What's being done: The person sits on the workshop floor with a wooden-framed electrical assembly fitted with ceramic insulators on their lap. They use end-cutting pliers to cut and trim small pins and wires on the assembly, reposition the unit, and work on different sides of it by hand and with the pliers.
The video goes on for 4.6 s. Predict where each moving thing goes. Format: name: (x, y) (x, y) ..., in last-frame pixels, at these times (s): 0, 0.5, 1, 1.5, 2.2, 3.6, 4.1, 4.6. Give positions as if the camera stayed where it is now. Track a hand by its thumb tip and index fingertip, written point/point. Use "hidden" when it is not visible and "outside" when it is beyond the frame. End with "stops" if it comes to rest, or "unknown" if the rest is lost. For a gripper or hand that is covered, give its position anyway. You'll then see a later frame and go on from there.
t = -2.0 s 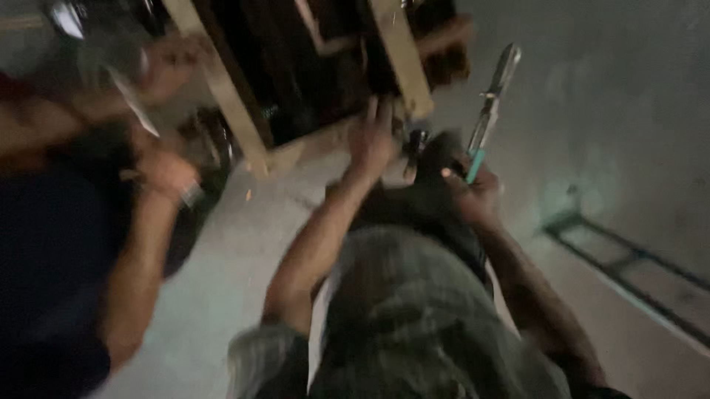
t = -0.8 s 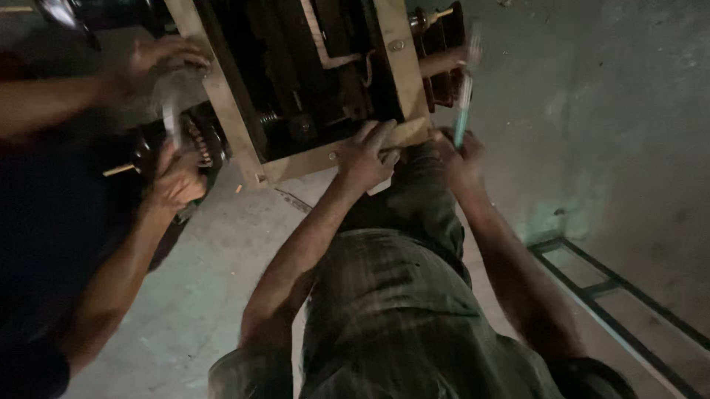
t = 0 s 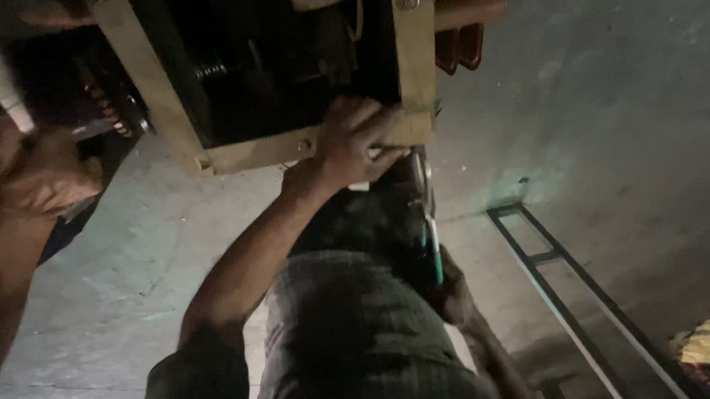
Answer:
tin snips with teal handles: (427, 213) (425, 219) (424, 214) (426, 207) (421, 209) (512, 202) (483, 178) (483, 163)
left hand: (402, 154)/(399, 114) (401, 162)/(401, 120) (412, 174)/(403, 122) (410, 172)/(403, 122) (404, 173)/(399, 129) (393, 157)/(401, 125) (392, 154)/(395, 123) (390, 156)/(383, 120)
right hand: (426, 271)/(419, 253) (412, 283)/(407, 259) (405, 282)/(396, 272) (408, 274)/(409, 238) (399, 276)/(396, 267) (456, 267)/(453, 247) (464, 249)/(461, 228) (519, 224)/(505, 209)

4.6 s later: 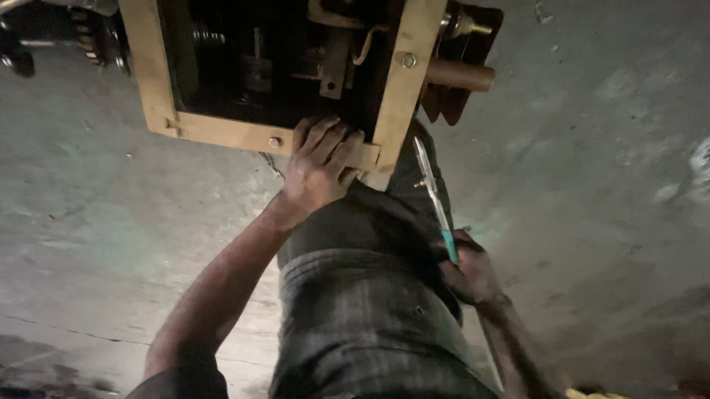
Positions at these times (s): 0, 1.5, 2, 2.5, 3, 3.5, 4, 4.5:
tin snips with teal handles: (435, 199) (511, 141) (503, 145) (504, 146) (505, 141) (508, 142) (503, 172) (471, 193)
short tan cork gasket strip: (275, 141) (257, 163) (264, 173) (264, 175) (268, 172) (263, 178) stops
left hand: (356, 167)/(359, 133) (347, 184)/(354, 155) (357, 194)/(353, 166) (360, 192)/(354, 173) (363, 188)/(356, 179) (358, 194)/(352, 184) (354, 197)/(353, 174) (354, 189)/(349, 175)
right hand: (447, 263)/(441, 246) (589, 164)/(545, 159) (564, 176)/(512, 149) (565, 180)/(519, 161) (565, 174)/(562, 173) (561, 163)/(556, 165) (546, 226)/(535, 227) (501, 255)/(486, 252)

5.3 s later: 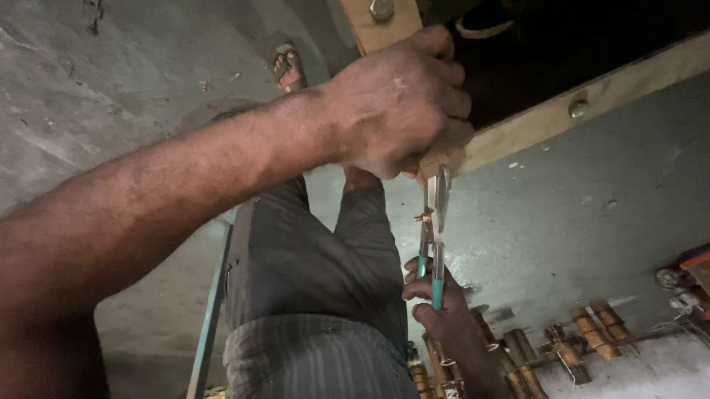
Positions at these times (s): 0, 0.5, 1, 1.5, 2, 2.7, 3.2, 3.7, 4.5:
tin snips with teal handles: (434, 233) (436, 232) (428, 231) (378, 226) (324, 209) (312, 205) (318, 217) (310, 218) (294, 203)
short tan cork gasket strip: (380, 13) (381, 11) (381, 4) (371, 12) outside outside outside (396, 11) (363, 3)
left hand: (425, 162)/(449, 138) (419, 165)/(433, 141) (416, 170)/(444, 143) (396, 164)/(457, 130) (397, 150)/(457, 114) (409, 163)/(494, 137) (414, 172)/(498, 153) (413, 178)/(485, 168) (398, 170)/(452, 150)
right hand: (419, 311)/(406, 294) (423, 309)/(414, 299) (416, 294)/(411, 291) (362, 299)/(351, 291) (284, 276)/(286, 248) (220, 260)/(234, 248) (212, 280)/(222, 254) (221, 253)/(221, 251) (207, 242)/(214, 243)

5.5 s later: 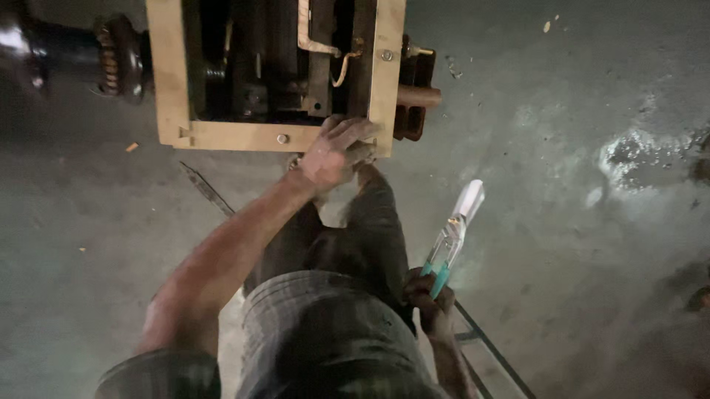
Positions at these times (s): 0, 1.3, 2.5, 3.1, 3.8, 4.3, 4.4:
tin snips with teal handles: (453, 237) (450, 189) outside (436, 1) (429, 3) outside outside
short tan cork gasket strip: (282, 137) (282, 137) (282, 137) (295, 149) (294, 157) (285, 152) (285, 154)
left hand: (360, 161)/(371, 149) (445, 166)/(451, 169) (395, 132)/(349, 140) (378, 147)/(330, 149) (378, 155)/(334, 153) (379, 151)/(335, 145) (380, 149)/(336, 146)
right hand: (416, 296)/(412, 289) (458, 171)/(471, 175) outside outside outside outside outside

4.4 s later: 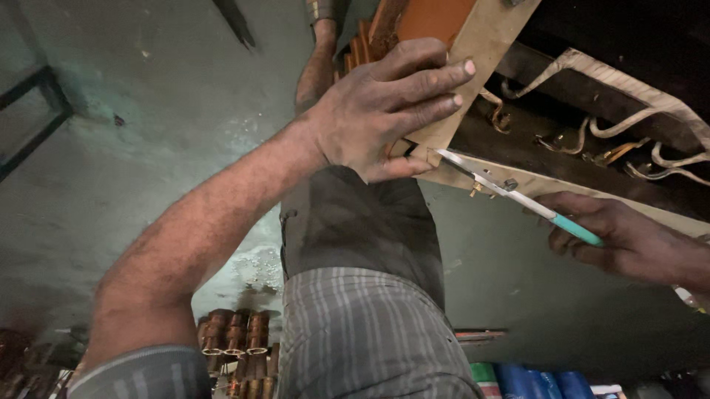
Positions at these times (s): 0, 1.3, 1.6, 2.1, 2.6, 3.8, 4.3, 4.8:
tin snips with teal handles: (514, 196) (508, 195) (510, 195) (444, 196) (428, 234) (399, 257) (439, 183) (475, 116)
short tan cork gasket strip: (501, 17) outside outside (561, 4) (609, 29) stops
left hand: (425, 155)/(456, 98) (425, 160)/(447, 96) (424, 160)/(447, 96) (410, 153)/(434, 140) (380, 107)/(382, 95) (429, 135)/(443, 91) (442, 107)/(428, 82) (426, 113)/(451, 68)
right hand: (571, 261)/(534, 237) (577, 257)/(555, 245) (567, 250)/(561, 240) (501, 278)/(493, 248) (413, 298)/(416, 281) (333, 276)/(339, 269) (372, 196)/(381, 193) (406, 118)/(432, 121)

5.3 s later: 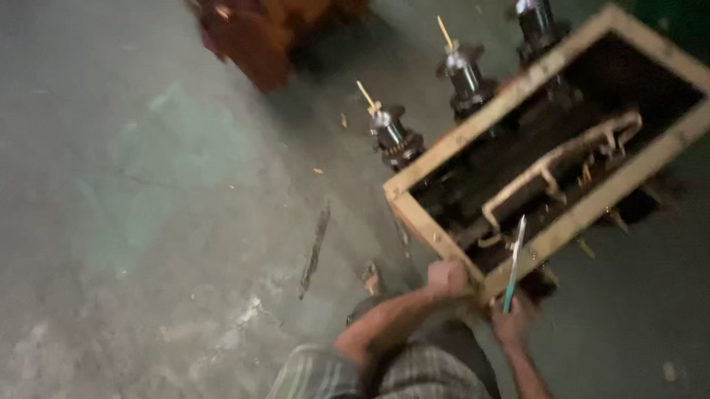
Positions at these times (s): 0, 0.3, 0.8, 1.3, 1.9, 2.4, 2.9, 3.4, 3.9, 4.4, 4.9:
tin snips with teal handles: (515, 264) (535, 289) (565, 322) (471, 304) (443, 288) (455, 265) (459, 259) (450, 253) (432, 264) (339, 282) (349, 262)
short tan cork gasket strip: (436, 235) (436, 235) (436, 235) (436, 235) (436, 235) (436, 235) (450, 247) (447, 245) (449, 243) (446, 241) (446, 234)
left hand: (480, 284)/(464, 271) (489, 295)/(480, 281) (485, 297)/(477, 282) (390, 223)/(397, 214) (392, 236)/(396, 229) (391, 220)/(385, 213) (386, 220)/(385, 221) (379, 200)/(389, 215) (391, 215)/(394, 217) (386, 217)/(387, 221) (386, 218)/(392, 218)
right hand: (485, 289)/(497, 289) (494, 306)/(504, 314) (499, 343)/(508, 352) (406, 307)/(415, 312) (387, 305)/(393, 312) (412, 297)/(418, 298) (424, 299)/(430, 293) (418, 294)/(425, 290) (390, 302)/(399, 308) (298, 312)/(306, 304) (306, 282)/(317, 277)

